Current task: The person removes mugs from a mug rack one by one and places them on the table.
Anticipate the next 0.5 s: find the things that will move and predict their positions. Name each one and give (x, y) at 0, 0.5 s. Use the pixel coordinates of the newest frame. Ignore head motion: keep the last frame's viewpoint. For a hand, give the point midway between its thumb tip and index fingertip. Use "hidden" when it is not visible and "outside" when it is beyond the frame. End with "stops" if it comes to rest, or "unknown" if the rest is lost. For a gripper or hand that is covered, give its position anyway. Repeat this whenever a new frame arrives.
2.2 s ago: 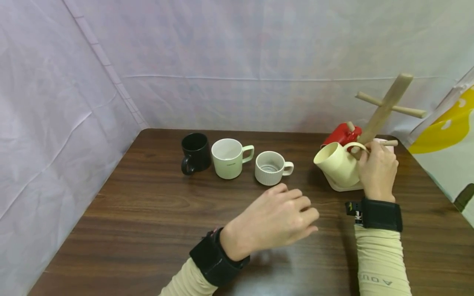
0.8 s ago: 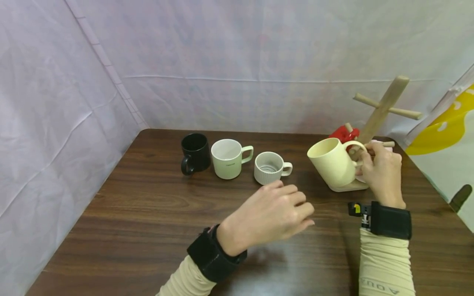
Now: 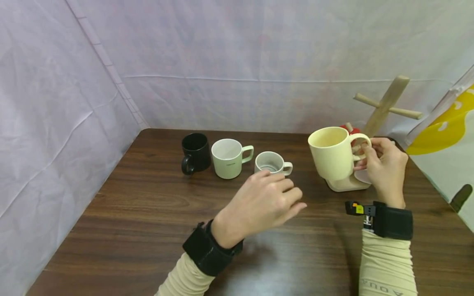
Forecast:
pale yellow mug: (332, 154) (342, 142)
right hand: (359, 144) (371, 138)

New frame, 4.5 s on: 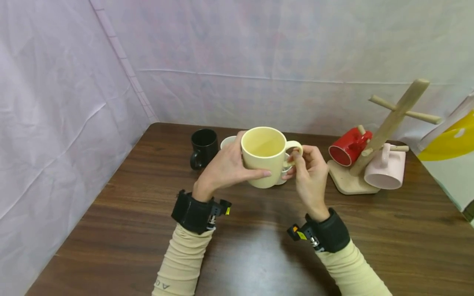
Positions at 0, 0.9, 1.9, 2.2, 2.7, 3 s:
right hand: (291, 152) (291, 153) (290, 154) (289, 152) (296, 151) (304, 148)

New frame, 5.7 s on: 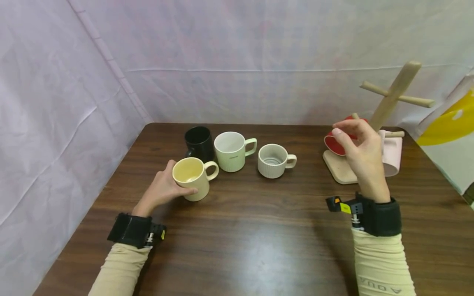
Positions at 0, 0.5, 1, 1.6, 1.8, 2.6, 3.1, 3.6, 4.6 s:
left hand: (188, 179) (187, 180) (187, 180) (187, 180) (187, 180) (180, 178) (184, 161) (199, 158) (234, 158)
right hand: (332, 128) (336, 128) (340, 129) (338, 128) (339, 128) (341, 128) (344, 129) (345, 128) (338, 139)

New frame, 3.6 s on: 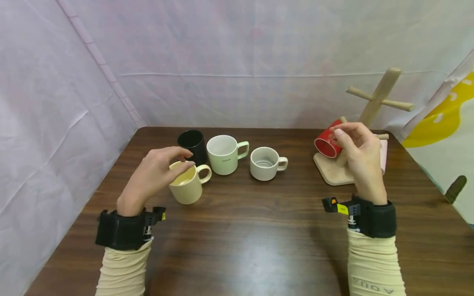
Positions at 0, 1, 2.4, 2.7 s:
left hand: (191, 160) (226, 160) (254, 167) (263, 173)
right hand: (332, 130) (326, 141) (336, 145) (353, 144)

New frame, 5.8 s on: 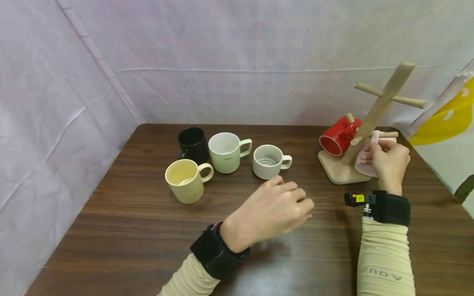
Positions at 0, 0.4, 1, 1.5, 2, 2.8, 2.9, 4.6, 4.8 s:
pale pink mug: (370, 156) (371, 154) (385, 147) (391, 147) (398, 149) (409, 147) (411, 147) (429, 142) (432, 141)
right hand: (367, 141) (370, 141) (385, 141) (390, 142) (401, 145) (423, 147) (423, 147) (448, 152) (452, 153)

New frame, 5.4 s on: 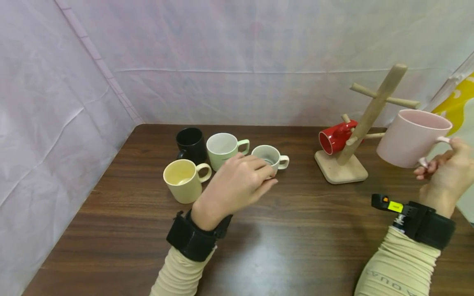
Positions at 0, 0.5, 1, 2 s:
pale pink mug: (413, 139) (398, 136) (389, 133) hidden
left hand: (273, 179) (258, 168) (246, 162) unknown
right hand: (441, 150) (431, 145) (422, 143) unknown

